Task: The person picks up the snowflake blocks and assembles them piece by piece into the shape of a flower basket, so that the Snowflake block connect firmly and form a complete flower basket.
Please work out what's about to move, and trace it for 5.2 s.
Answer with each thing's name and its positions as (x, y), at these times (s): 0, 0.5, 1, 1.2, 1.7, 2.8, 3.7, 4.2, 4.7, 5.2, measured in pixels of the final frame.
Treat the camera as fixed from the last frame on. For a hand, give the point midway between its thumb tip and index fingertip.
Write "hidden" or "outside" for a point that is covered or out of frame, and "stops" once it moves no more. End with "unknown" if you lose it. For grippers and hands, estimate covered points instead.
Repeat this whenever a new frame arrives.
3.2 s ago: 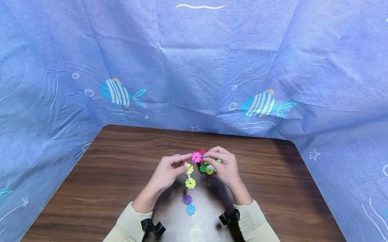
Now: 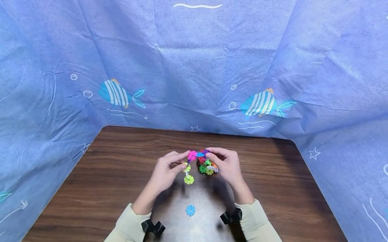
multicolored snowflake block chain: (190, 161) (189, 160) (176, 160) (168, 155) (171, 157) (181, 162) (183, 165) (177, 160) (157, 148) (157, 151)
purple snowflake block: (206, 153) (205, 155) (190, 154) (182, 147) (182, 148) (192, 153) (193, 156) (186, 150) (165, 138) (168, 142)
light blue snowflake block: (190, 210) (190, 210) (190, 210) (190, 210) (190, 212) (200, 155) (200, 158) (194, 151) (174, 138) (176, 143)
left hand: (187, 159) (188, 158) (182, 158) (175, 151) (177, 150) (187, 156) (188, 160) (181, 153) (159, 142) (159, 145)
right hand: (207, 153) (205, 154) (195, 161) (191, 190) (189, 215) (201, 156) (199, 158) (198, 154) (173, 185) (177, 186)

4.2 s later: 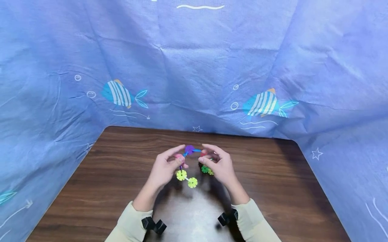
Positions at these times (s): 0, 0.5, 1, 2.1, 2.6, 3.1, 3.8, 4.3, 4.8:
multicolored snowflake block chain: (180, 159) (160, 148) (160, 150) (179, 159) (180, 158) (194, 142) (214, 139) (214, 141) (215, 142)
purple snowflake block: (189, 149) (168, 138) (171, 141) (188, 150) (190, 149) (208, 138) (226, 143) stops
light blue snowflake block: (197, 151) (176, 138) (179, 143) (196, 152) (197, 151) (213, 143) (226, 148) stops
dark brown snowflake block: (177, 187) (177, 187) (179, 187) (203, 153) (203, 152) (219, 148) (226, 153) stops
left hand: (183, 152) (161, 142) (162, 144) (182, 153) (184, 152) (191, 162) (200, 150) stops
right hand: (200, 154) (176, 184) (179, 185) (204, 152) (204, 151) (219, 146) (226, 154) stops

